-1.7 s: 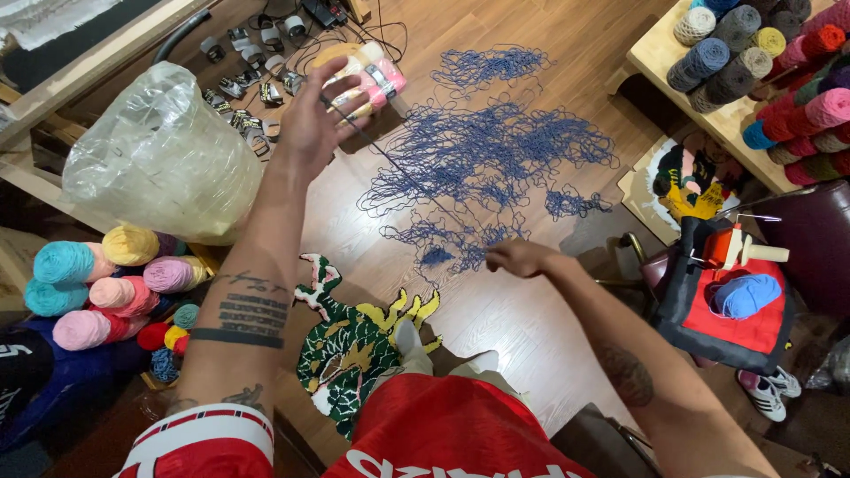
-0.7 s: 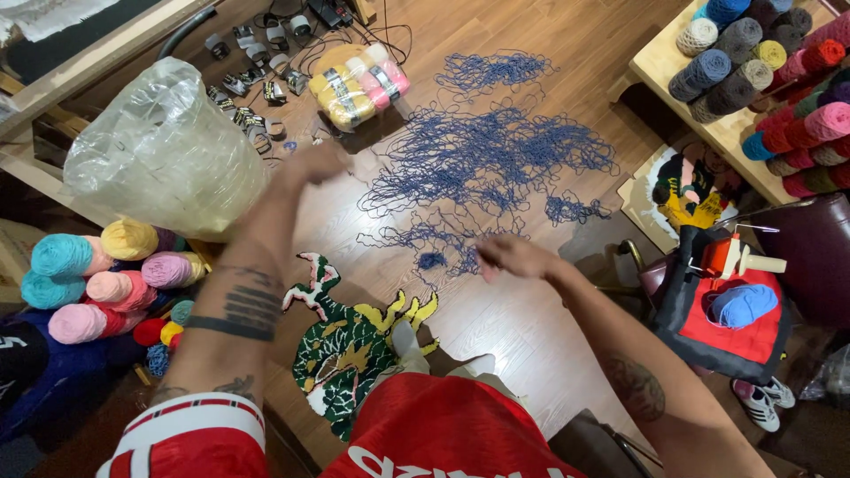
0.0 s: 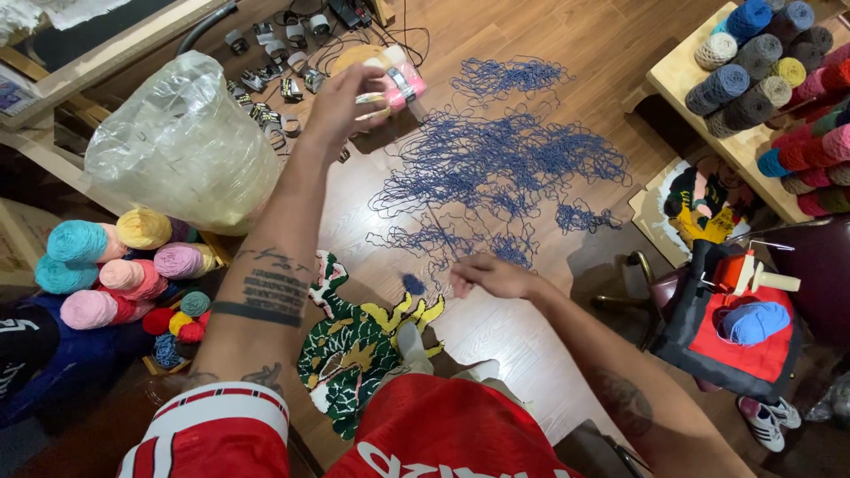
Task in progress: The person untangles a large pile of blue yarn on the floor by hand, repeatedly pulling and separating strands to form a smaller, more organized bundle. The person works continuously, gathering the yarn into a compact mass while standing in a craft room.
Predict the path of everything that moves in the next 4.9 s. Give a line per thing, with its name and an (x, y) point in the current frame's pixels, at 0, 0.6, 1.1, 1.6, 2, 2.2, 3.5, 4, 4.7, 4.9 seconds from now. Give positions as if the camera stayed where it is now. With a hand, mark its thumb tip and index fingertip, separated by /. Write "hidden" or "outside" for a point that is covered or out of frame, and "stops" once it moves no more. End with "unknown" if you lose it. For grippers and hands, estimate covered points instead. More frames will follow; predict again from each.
tangled dark blue yarn: (438, 206) (472, 205) (456, 181) (481, 187) (494, 188) (494, 188) (499, 182) (505, 189) (517, 185) (507, 171)
left hand: (359, 64)/(380, 73) (464, 232)/(468, 223) (333, 109)/(339, 110) (456, 145)/(470, 152) (479, 166)/(497, 193) (494, 154)/(503, 159) (473, 146)/(483, 150) (507, 162)/(512, 168) (530, 166)/(530, 184) (454, 127)/(461, 128)
right hand: (454, 265)/(450, 287) (483, 162)/(474, 186) (493, 201)/(492, 222) (490, 201)/(489, 221) (508, 179)/(501, 199) (499, 184)/(489, 203) (517, 193)/(510, 207) (513, 185)/(506, 200) (519, 183)/(513, 201) (537, 186)/(531, 203)

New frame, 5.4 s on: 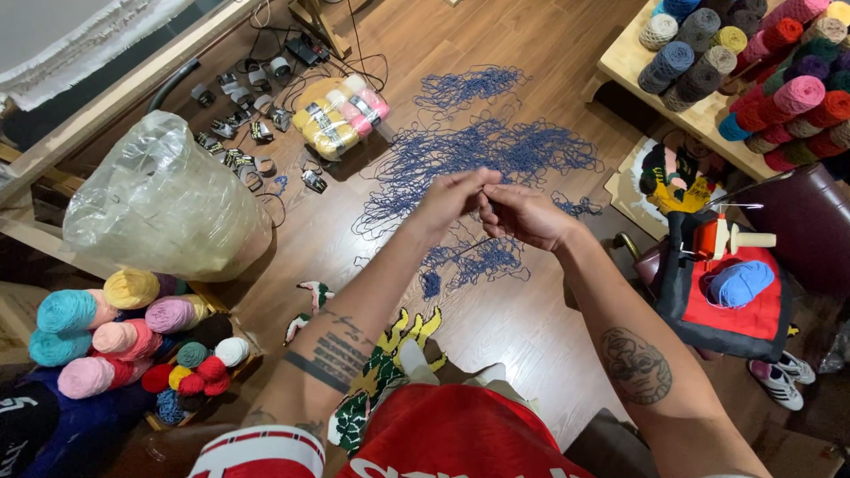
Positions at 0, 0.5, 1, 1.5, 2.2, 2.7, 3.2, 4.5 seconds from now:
tangled dark blue yarn: (481, 187) (469, 184) (473, 197) (477, 200) (495, 196) (524, 206) (527, 207) (537, 202)
left hand: (491, 171)/(499, 177) (359, 138)/(376, 169) (436, 197)/(434, 187) (434, 196)/(421, 176) (377, 208)/(363, 197) (497, 220)/(500, 217) (506, 211)/(509, 177) (406, 197)/(402, 196)
right hand: (486, 185)/(483, 204) (527, 180)/(522, 197) (515, 196)/(510, 212) (515, 192)/(508, 209) (582, 178)/(578, 199) (561, 201)/(558, 220) (558, 197)/(554, 217) (687, 217)/(676, 231)

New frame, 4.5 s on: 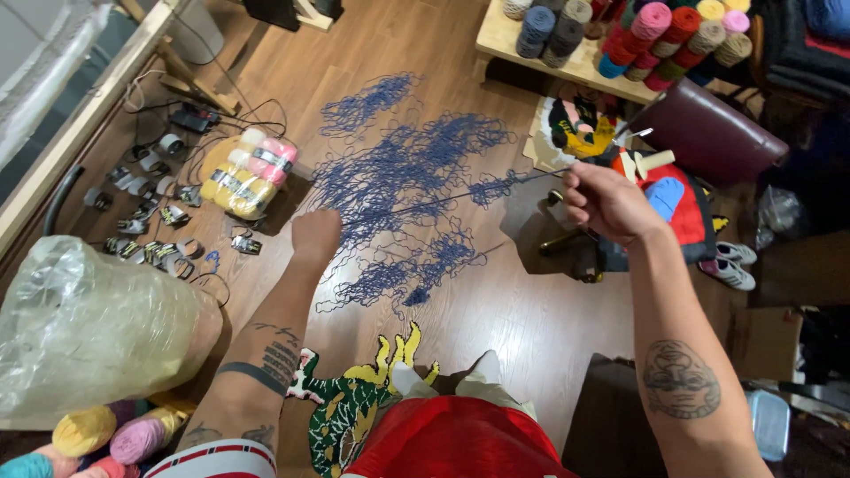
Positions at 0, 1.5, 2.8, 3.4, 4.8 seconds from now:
tangled dark blue yarn: (452, 197) (571, 276) (643, 313) (636, 316) (707, 294)
left hand: (336, 233)/(332, 233) (494, 270)/(496, 268) (630, 325)/(644, 292) (640, 336)/(659, 314) (604, 282)/(619, 248)
right hand: (576, 167)/(571, 183) (666, 294)/(662, 307) (653, 304)/(654, 325) (647, 316)/(649, 336) (720, 295)/(713, 312)

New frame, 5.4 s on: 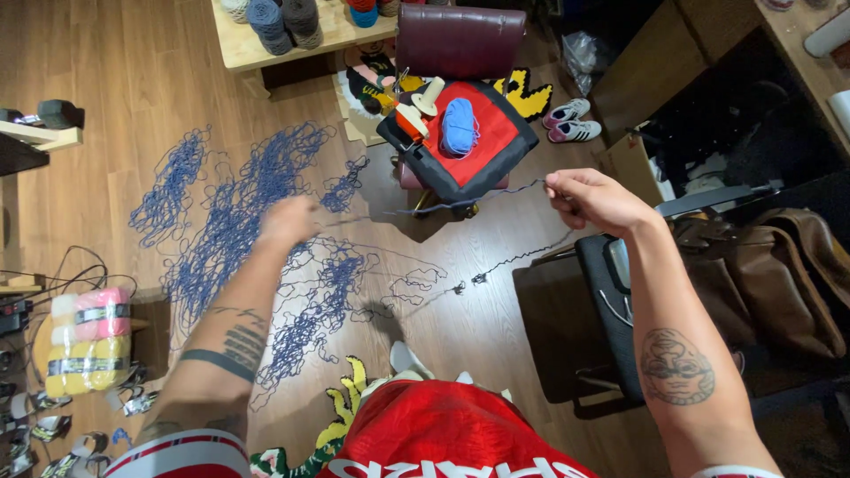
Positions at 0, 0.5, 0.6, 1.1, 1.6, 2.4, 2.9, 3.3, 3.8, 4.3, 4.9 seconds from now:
tangled dark blue yarn: (445, 206) (458, 179) (449, 178) (481, 200) (478, 208) (481, 199) (491, 195) (450, 190) (490, 197) (481, 193) (470, 195)
left hand: (324, 232)/(321, 214) (405, 183)/(406, 178) (329, 208)/(326, 187) (479, 212)/(486, 194) (472, 213)/(479, 208) (462, 205)/(467, 203) (444, 214)/(444, 174) (361, 187)/(357, 186) (474, 229)/(477, 184) (434, 200)/(437, 191) (400, 200)/(404, 192)
right hand: (547, 179)/(551, 198) (519, 176)/(521, 195) (547, 170)/(549, 190) (483, 194)/(491, 210) (484, 203)/(491, 222) (494, 194)/(502, 214) (498, 191)/(502, 209) (537, 193)/(541, 209) (496, 193)/(502, 209) (529, 193)/(531, 210) (540, 201)/(538, 198)

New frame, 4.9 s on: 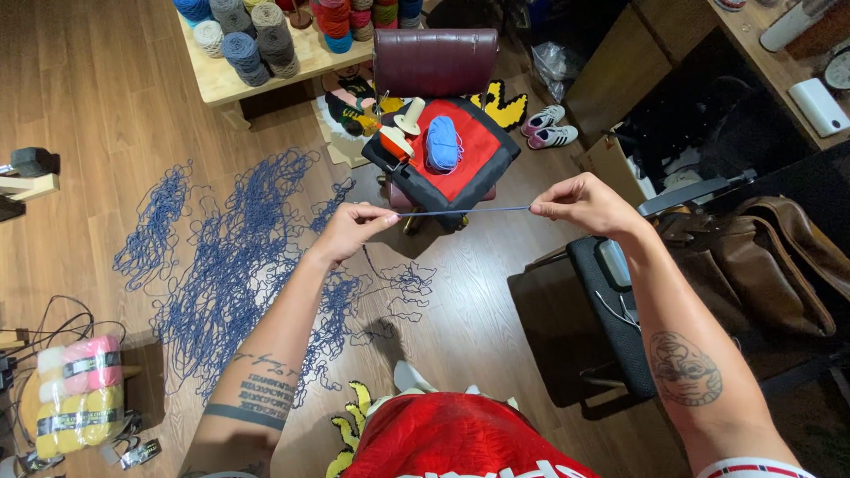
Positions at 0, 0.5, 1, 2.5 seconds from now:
left hand: (397, 221)/(399, 213) (408, 256)/(407, 235) (466, 219)/(466, 192) (462, 217)/(460, 202)
right hand: (534, 212)/(531, 209) (513, 189)/(511, 190) (479, 205)/(476, 200) (468, 201)/(473, 229)

